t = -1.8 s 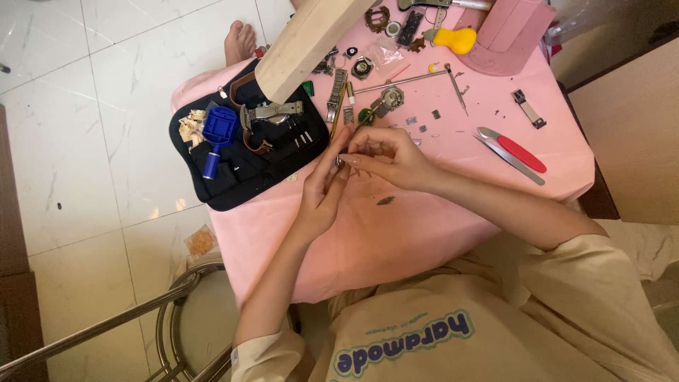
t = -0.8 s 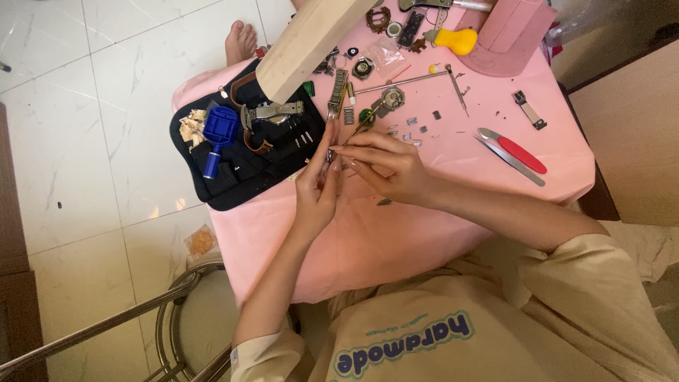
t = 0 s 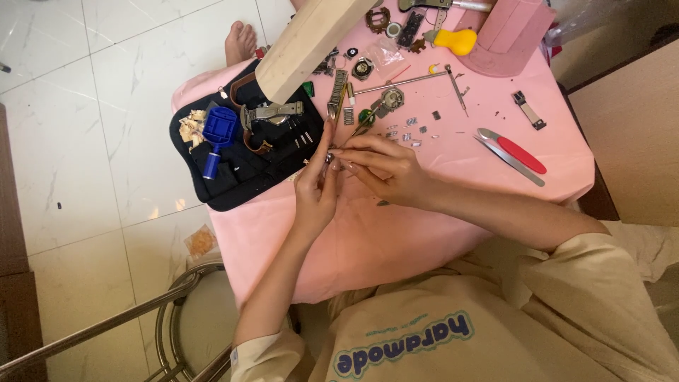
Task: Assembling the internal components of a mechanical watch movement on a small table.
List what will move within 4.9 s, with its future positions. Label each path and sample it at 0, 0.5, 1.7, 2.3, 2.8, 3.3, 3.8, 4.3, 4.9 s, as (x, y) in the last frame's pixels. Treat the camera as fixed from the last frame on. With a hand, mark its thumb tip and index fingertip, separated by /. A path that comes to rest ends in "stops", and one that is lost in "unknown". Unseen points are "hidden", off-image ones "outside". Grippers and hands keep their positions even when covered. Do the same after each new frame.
left hand: (336, 161)/(327, 126) (335, 160)/(327, 125) (332, 156)/(324, 123) (331, 157)/(324, 123) (332, 158)/(324, 124) (334, 158)/(325, 122) (334, 159)/(324, 123) (337, 163)/(325, 122) (346, 186)/(301, 126)

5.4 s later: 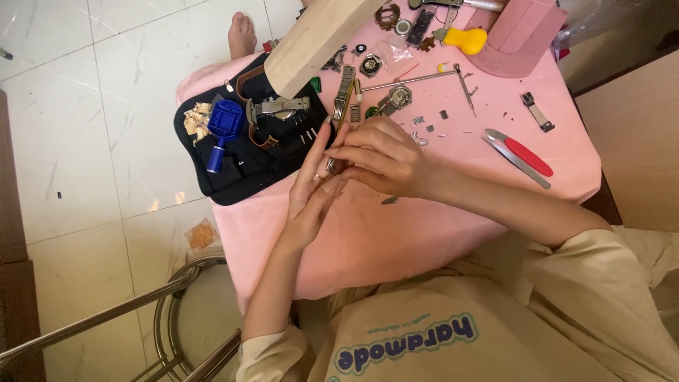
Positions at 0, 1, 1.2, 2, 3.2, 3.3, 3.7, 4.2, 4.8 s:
small silver watch case with white dial: (332, 166) (305, 154) (319, 151) (327, 149) (331, 145) (331, 144) (334, 141) (333, 135) (332, 134)
left hand: (335, 180)/(323, 123) (318, 170)/(284, 146) (329, 160)/(296, 142) (333, 157)/(309, 148) (335, 153)/(313, 141) (332, 151)/(314, 141) (335, 150)/(320, 140) (337, 144)/(323, 129) (337, 144)/(325, 130)
right hand: (335, 168)/(329, 149) (337, 154)/(347, 142) (339, 137)/(351, 134) (334, 144)/(345, 139) (344, 133)/(350, 124) (340, 132)/(351, 123) (341, 129)/(353, 123) (344, 124)/(354, 119) (341, 122)/(354, 121)

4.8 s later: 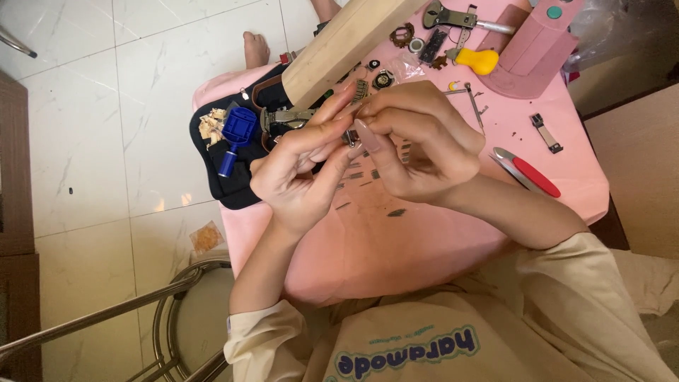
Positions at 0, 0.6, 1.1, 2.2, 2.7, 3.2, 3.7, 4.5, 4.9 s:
small silver watch case with white dial: (351, 136) (351, 128) (348, 125) (343, 137) (360, 150) (384, 162) (407, 173) stops
red-handled case knife: (529, 172) (529, 172) (529, 172) (511, 155) (516, 156) (526, 142) (428, 174) stops
left hand: (354, 145)/(345, 132) (355, 141)/(345, 119) (356, 141)/(341, 115) (351, 153)/(324, 122) (366, 160)/(345, 144) (387, 173)/(376, 153) (414, 182)/(412, 156) (408, 182)/(409, 152) (408, 180)/(407, 151)
right hand: (361, 125)/(374, 124) (364, 113)/(375, 114) (360, 113)/(370, 113) (517, 158)/(529, 140) (520, 160)/(527, 139) (514, 136)/(524, 112) (448, 173)/(438, 159) stops

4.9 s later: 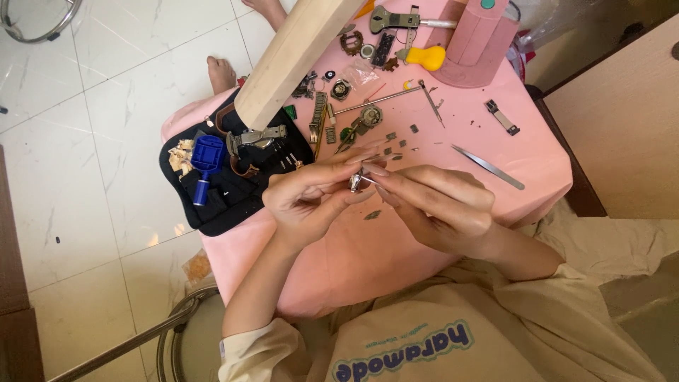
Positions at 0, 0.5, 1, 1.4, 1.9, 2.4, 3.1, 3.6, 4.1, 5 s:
small silver watch case with white dial: (358, 183) (359, 180) (359, 179) (359, 177) (360, 176) (360, 173) (361, 172) (361, 172) (362, 172) (364, 166)
red-handled case knife: (375, 184) (373, 182) (374, 181) (376, 178) (377, 175) (378, 174) (381, 173) stops
left hand: (360, 191)/(354, 164) (365, 190)/(357, 164) (358, 187)/(352, 164) (358, 185)/(352, 161) (359, 184)/(353, 159) (364, 181)/(357, 155) (366, 181)/(360, 155) (367, 180)/(360, 154) (365, 179)/(358, 156) (368, 174)/(362, 153)
right hand: (390, 178)/(374, 173) (387, 178)/(375, 174) (389, 175)/(372, 172) (391, 173)/(377, 172) (388, 170)/(375, 166) (388, 171)/(374, 165) (388, 170)/(375, 163) (389, 170)/(376, 163) (391, 165)/(377, 162) (395, 163)/(377, 161)

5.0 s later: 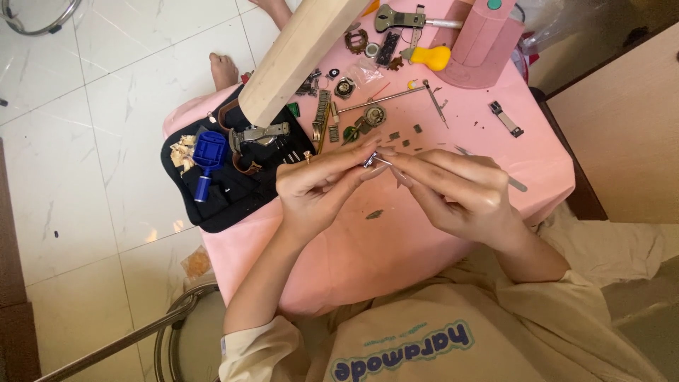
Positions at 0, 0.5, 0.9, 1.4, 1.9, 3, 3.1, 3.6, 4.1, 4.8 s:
small silver watch case with white dial: (370, 161) (371, 159) (365, 165) (366, 163) (363, 162) (357, 158) stops
red-handled case knife: (392, 167) (405, 170) (409, 173) (406, 172) (429, 173) (408, 166) (408, 165) (404, 165) (399, 155) (396, 157)
left hand: (374, 170)/(368, 148) (372, 170)/(364, 148) (374, 171)/(365, 147) (375, 172)/(364, 153) (374, 168)/(361, 145) (369, 152)/(364, 140) (370, 153)/(365, 142) (366, 164)/(363, 151) (356, 165)/(362, 149) (359, 161)/(362, 147)
right hand: (403, 158)/(385, 156) (405, 158)/(389, 152) (407, 160)/(384, 149) (403, 161)/(379, 152) (405, 159)/(394, 144) (382, 158)/(377, 152) (382, 158)/(377, 153) (384, 163)/(376, 156) (383, 164)/(379, 164) (379, 162)/(372, 157)

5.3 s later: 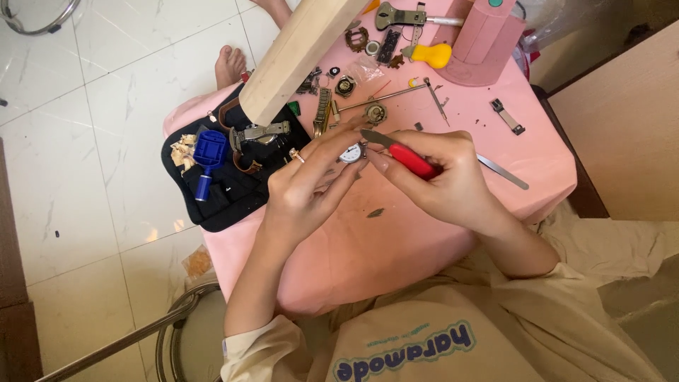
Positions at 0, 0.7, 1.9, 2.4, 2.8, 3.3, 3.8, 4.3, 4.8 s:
small silver watch case with white dial: (352, 153) (358, 152) (362, 168) (353, 166) (347, 143) (352, 153) (340, 143) (348, 145) (353, 149)
red-handled case knife: (401, 154) (417, 143) (474, 184) stops
left hand: (362, 157)/(361, 138) (365, 153)/(370, 139) (380, 172)/(379, 159) (361, 155)/(361, 145) (355, 150)/(361, 124) (361, 156)/(362, 135) (345, 159)/(329, 127) (346, 161)/(335, 132) (350, 163)/(347, 127)
right hand: (378, 159)/(372, 154) (389, 147)/(385, 140) (460, 151)/(461, 144) (439, 141)/(447, 139) (441, 137)/(446, 134) (442, 115)/(443, 89) (367, 126)/(397, 61) (373, 121)/(417, 99) (375, 124)/(421, 85)

